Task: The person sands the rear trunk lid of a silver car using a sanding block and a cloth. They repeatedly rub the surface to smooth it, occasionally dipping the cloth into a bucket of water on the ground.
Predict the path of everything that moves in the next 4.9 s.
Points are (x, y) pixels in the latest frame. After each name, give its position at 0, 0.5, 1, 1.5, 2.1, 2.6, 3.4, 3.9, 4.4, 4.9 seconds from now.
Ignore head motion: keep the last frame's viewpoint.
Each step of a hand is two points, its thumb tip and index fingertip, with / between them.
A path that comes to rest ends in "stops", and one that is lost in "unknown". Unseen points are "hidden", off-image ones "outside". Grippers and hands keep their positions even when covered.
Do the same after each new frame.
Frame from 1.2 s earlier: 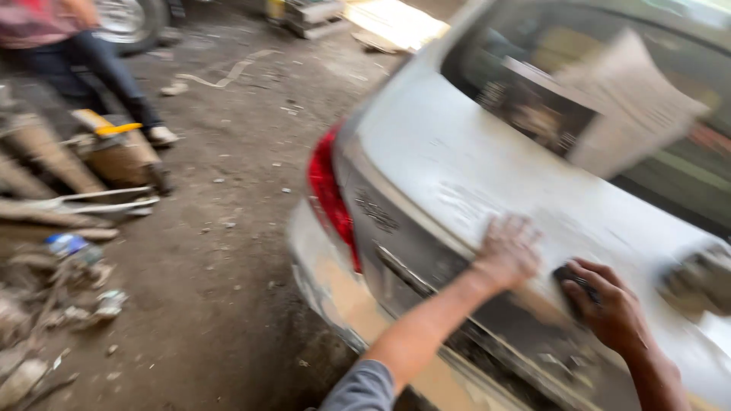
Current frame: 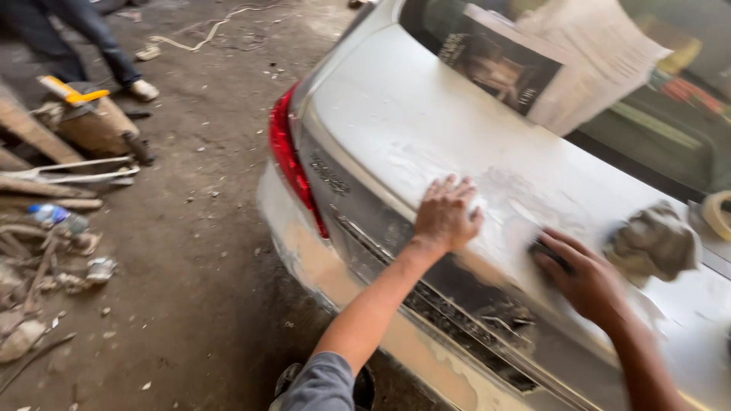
dark sanding block: (549, 257) (552, 264) (526, 217) (506, 253) (513, 245) (554, 213) (530, 247) (591, 254) (588, 248) (584, 250)
left hand: (478, 203)/(472, 183) (477, 203)/(472, 186) (478, 207)/(474, 189) (478, 207)/(477, 185) (482, 209)/(482, 181) (493, 218)/(493, 188) (493, 222)/(493, 192) (538, 247)/(530, 206) (539, 252)/(521, 206) (490, 186)/(474, 148)
right hand: (542, 256)/(542, 233) (543, 263)/(545, 238) (518, 222)/(524, 204) (510, 251)/(508, 232) (518, 238)/(519, 216) (542, 234)/(542, 213) (529, 249)/(534, 227) (575, 254)/(601, 236) (571, 249)/(594, 230) (569, 250)/(591, 232)

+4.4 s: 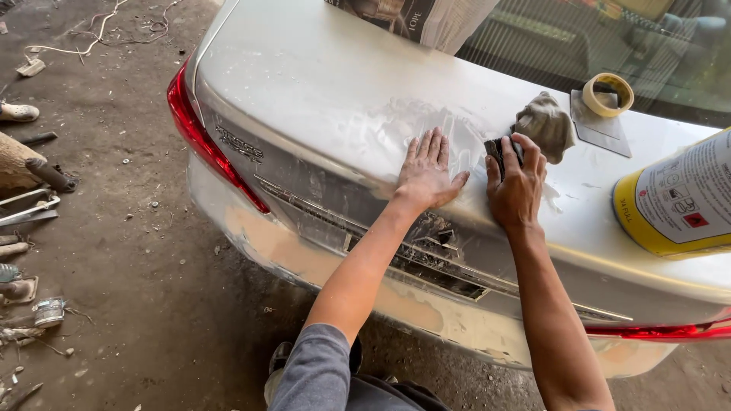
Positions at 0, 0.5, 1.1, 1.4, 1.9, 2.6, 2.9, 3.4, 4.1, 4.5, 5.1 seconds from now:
dark sanding block: (503, 155) (500, 159) (505, 152) (505, 154) (421, 142) (420, 147) (423, 167) (412, 133) (415, 127) (415, 136) (421, 150)
left hand: (464, 172)/(442, 133) (410, 121)/(388, 88) (443, 144)/(426, 106) (448, 156)/(430, 116) (388, 149)/(382, 120) (388, 148)/(384, 120) (387, 146)/(381, 117) (385, 149)/(382, 120) (386, 148)/(379, 119) (385, 147)/(380, 121) (381, 144)/(375, 121)
right hand: (489, 160)/(504, 138) (487, 162)/(503, 141) (493, 157)/(510, 138) (493, 160)/(509, 141) (419, 158)/(419, 137) (417, 162)/(414, 141) (417, 160)/(413, 141) (411, 143)/(407, 122) (417, 143)/(415, 123) (415, 149)/(413, 133) (419, 163)/(418, 145)

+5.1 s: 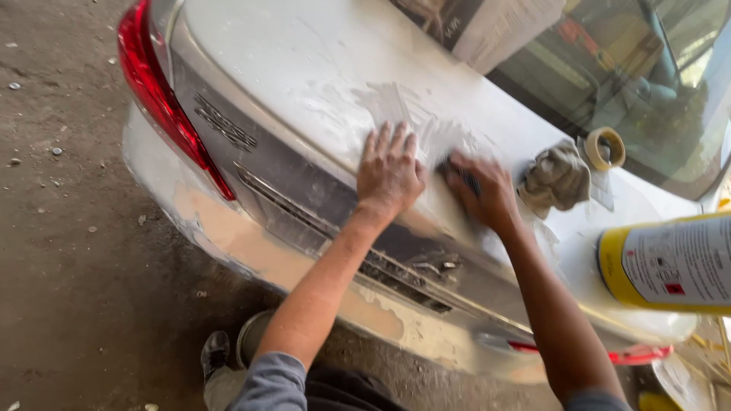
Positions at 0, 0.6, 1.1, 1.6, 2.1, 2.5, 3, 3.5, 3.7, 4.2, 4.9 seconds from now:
dark sanding block: (457, 174) (463, 220) (458, 195) (438, 149) (454, 187) (456, 193) (470, 218) (468, 207) (454, 129) (458, 168) (477, 166)
left hand: (415, 159)/(410, 130) (415, 159)/(405, 125) (416, 155)/(406, 128) (412, 153)/(407, 130) (409, 152)/(405, 130) (409, 150)/(406, 128) (410, 147)/(405, 126) (409, 148)/(405, 129) (414, 145)/(412, 129) (451, 190)/(448, 157) (446, 179)/(465, 158)
right hand: (452, 187)/(454, 168) (456, 214)/(457, 191) (453, 194)/(453, 172) (444, 168)/(444, 146) (453, 196)/(454, 172) (455, 204)/(455, 181) (462, 218)/(464, 192) (462, 202)/(465, 179) (444, 137)/(455, 118) (527, 218)/(536, 203) (532, 225)/(534, 227)

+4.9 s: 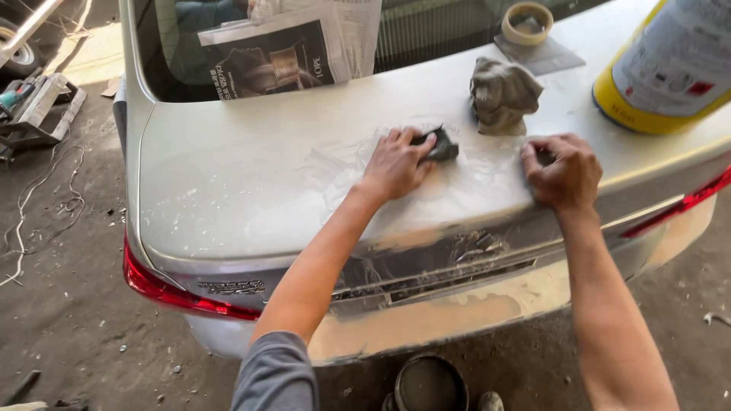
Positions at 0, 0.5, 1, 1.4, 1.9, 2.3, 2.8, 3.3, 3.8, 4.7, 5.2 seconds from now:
dark sanding block: (437, 145) (434, 150) (414, 179) (408, 188) (442, 147) (437, 154) (433, 167) (399, 201) (405, 205) (430, 183) (450, 158)
left hand: (424, 176)/(424, 147) (422, 179)/(424, 149) (428, 190)/(419, 164) (416, 196)/(412, 167) (438, 172)/(436, 143) (434, 177)/(432, 153) (431, 188)/(432, 160) (413, 212)/(415, 182) (417, 219)/(419, 188) (433, 197)/(434, 167) (444, 183)/(446, 154)

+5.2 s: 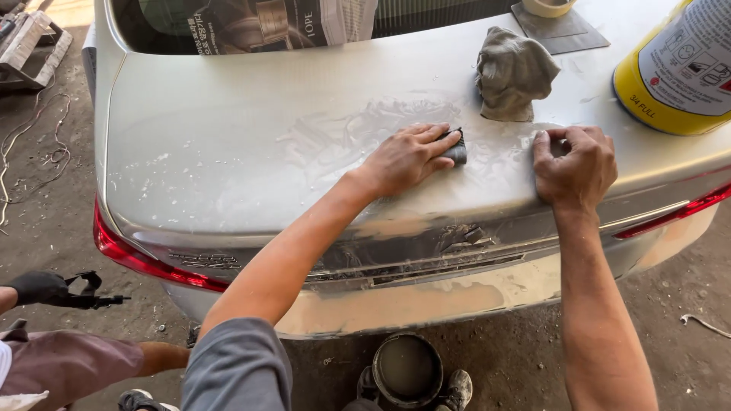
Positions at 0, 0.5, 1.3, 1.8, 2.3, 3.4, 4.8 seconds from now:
dark sanding block: (451, 147) (433, 164) (434, 145) (423, 166) (387, 202) (471, 160) (425, 172)
left hand: (442, 175)/(448, 142) (426, 188)/(432, 155) (431, 170)/(434, 139) (420, 189)/(423, 156) (400, 214)/(406, 176) (460, 192)/(465, 158) (421, 191)/(423, 157)

